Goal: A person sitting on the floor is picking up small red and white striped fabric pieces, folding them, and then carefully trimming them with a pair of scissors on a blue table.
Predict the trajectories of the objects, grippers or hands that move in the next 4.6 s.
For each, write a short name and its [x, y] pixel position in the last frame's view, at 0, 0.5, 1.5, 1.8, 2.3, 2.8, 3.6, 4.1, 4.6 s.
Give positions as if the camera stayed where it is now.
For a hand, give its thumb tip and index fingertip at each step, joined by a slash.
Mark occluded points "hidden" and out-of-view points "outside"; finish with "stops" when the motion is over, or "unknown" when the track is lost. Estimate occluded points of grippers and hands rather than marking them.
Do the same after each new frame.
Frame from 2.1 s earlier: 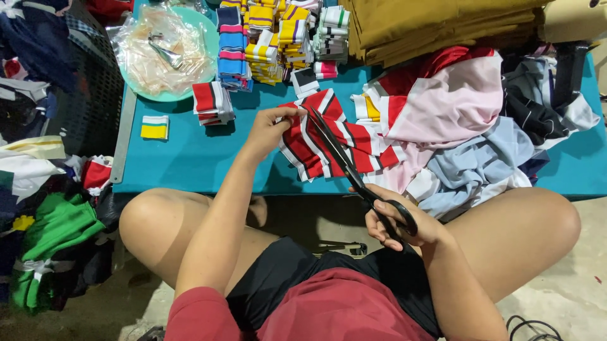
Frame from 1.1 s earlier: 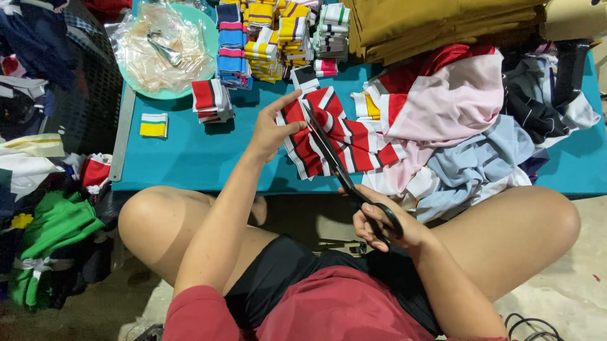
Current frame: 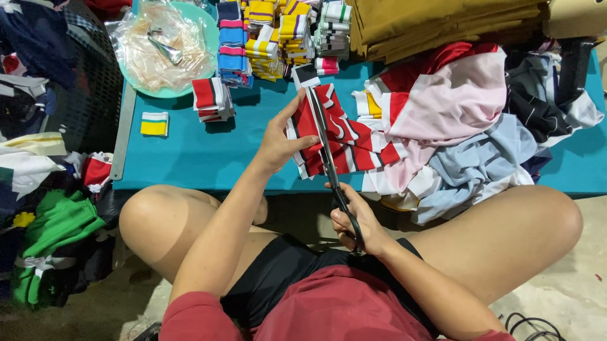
large black scissors: [332, 174] [329, 174] [332, 174] [333, 174] [329, 174] [332, 174] [335, 173] [341, 181] [402, 124]
left hand: [319, 138]/[304, 91] [312, 125]/[301, 91] [320, 143]/[303, 93] [323, 143]/[305, 91] [310, 129]/[298, 91] [319, 138]/[300, 93] [327, 143]/[305, 92] [283, 110]/[289, 96] [306, 134]/[309, 112]
right hand: [334, 210]/[325, 185] [329, 212]/[324, 188] [332, 211]/[326, 185] [327, 211]/[324, 187] [327, 213]/[323, 188] [329, 211]/[325, 184] [328, 207]/[327, 183] [339, 218]/[344, 183] [373, 172]/[404, 140]

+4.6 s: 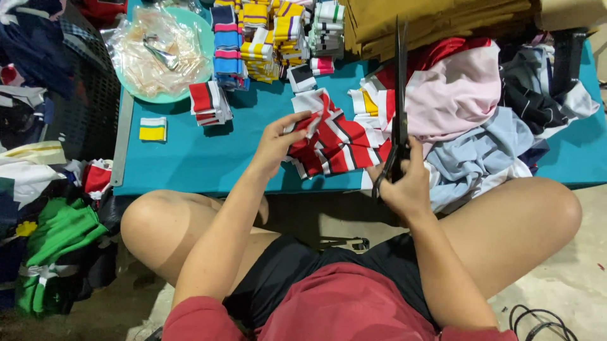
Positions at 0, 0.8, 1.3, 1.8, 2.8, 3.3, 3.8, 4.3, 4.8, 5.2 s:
large black scissors: [399, 121] [392, 92] [394, 98] [363, 112] [356, 113] [356, 114] [355, 114] [355, 113] [367, 108] [366, 108]
red and white striped fabric: [332, 135] [324, 132] [327, 131] [320, 126] [315, 131] [314, 127] stops
left hand: [304, 134]/[307, 111] [286, 113]/[295, 91] [297, 121]/[293, 98] [305, 163]/[307, 160] [277, 116]/[259, 99] [299, 134]/[277, 106] [274, 134]/[286, 96] [290, 136]/[309, 130] [291, 134]/[303, 128] [296, 139]/[309, 138]
right hand: [371, 170]/[401, 137] [362, 129]/[397, 101] [368, 133]/[402, 107] [343, 147]/[374, 115] [342, 148]/[367, 118] [340, 147]/[365, 117] [341, 146]/[364, 117] [341, 146]/[365, 116] [345, 142]/[377, 114] [347, 142]/[376, 114]

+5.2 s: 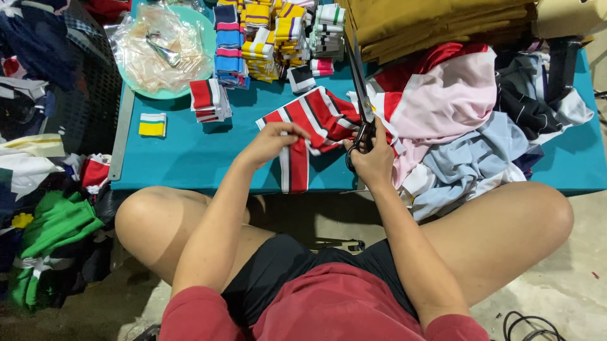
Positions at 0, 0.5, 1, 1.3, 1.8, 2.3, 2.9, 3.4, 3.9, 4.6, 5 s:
large black scissors: [365, 110] [369, 108] [359, 123] [347, 139] [383, 122] [375, 136] [348, 154] [336, 178] [330, 176] stops
red and white striped fabric: [314, 124] [315, 124] [319, 128] [316, 126] [320, 124] [321, 133] [320, 131] [321, 134] [326, 131] [330, 128] [331, 127]
left hand: [295, 139]/[308, 138] [298, 146]/[306, 139] [301, 138]/[310, 128] [300, 137]/[309, 129] [296, 132]/[311, 128] [299, 145]/[313, 140] [291, 122]/[292, 96] [286, 118]/[285, 91] [305, 136]/[295, 94] [311, 140]/[297, 93] [312, 141]/[297, 92]
right hand: [346, 143]/[374, 116] [347, 139]/[375, 114] [344, 154]/[362, 134] [343, 178]/[355, 147] [364, 169]/[387, 137] [359, 181]/[377, 147] [368, 185]/[353, 160] [370, 200]/[336, 191] [356, 205]/[329, 186] [336, 211]/[328, 186] [331, 212]/[329, 186]

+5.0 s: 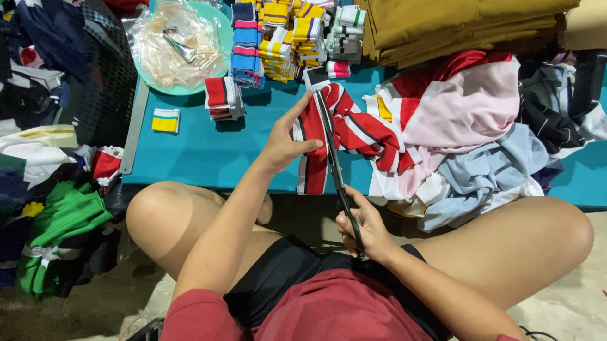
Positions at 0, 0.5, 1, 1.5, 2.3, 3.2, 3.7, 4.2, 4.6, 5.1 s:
large black scissors: [338, 177] [337, 177] [339, 176] [338, 177] [340, 176] [379, 115] [379, 101] [441, 93] [389, 133] [367, 149]
red and white striped fabric: [343, 129] [342, 130] [345, 130] [344, 131] [345, 134] [333, 136] [335, 135] [345, 128] [333, 128] [330, 132]
left hand: [324, 143]/[310, 93] [322, 135]/[310, 90] [329, 144]/[311, 91] [319, 132]/[306, 88] [322, 143]/[307, 91] [286, 141]/[310, 126] [293, 135]/[311, 132] [301, 128]/[317, 105] [286, 112]/[302, 98] [300, 123]/[312, 107]
right hand: [340, 215]/[339, 188] [343, 216]/[339, 187] [342, 215]/[343, 187] [340, 216]/[342, 186] [340, 215]/[344, 185] [382, 167]/[395, 130] [381, 135]/[391, 106] [397, 128]/[435, 102] [385, 169]/[389, 132] [382, 164]/[363, 155]

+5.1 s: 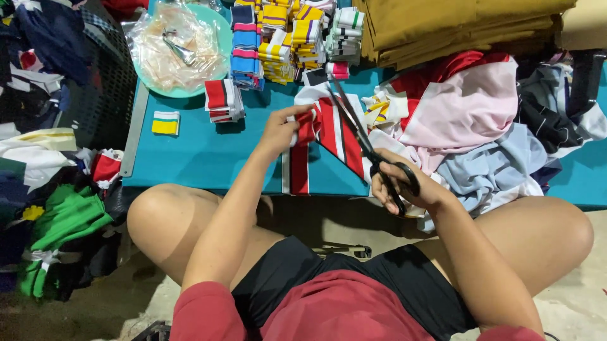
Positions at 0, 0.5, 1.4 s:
large black scissors: [367, 149] [365, 158] [360, 129]
left hand: [300, 123]/[311, 107] [296, 136]/[303, 126] [293, 126]/[308, 125]
right hand: [383, 163]/[363, 155] [378, 178]/[360, 167] [357, 160]/[365, 133]

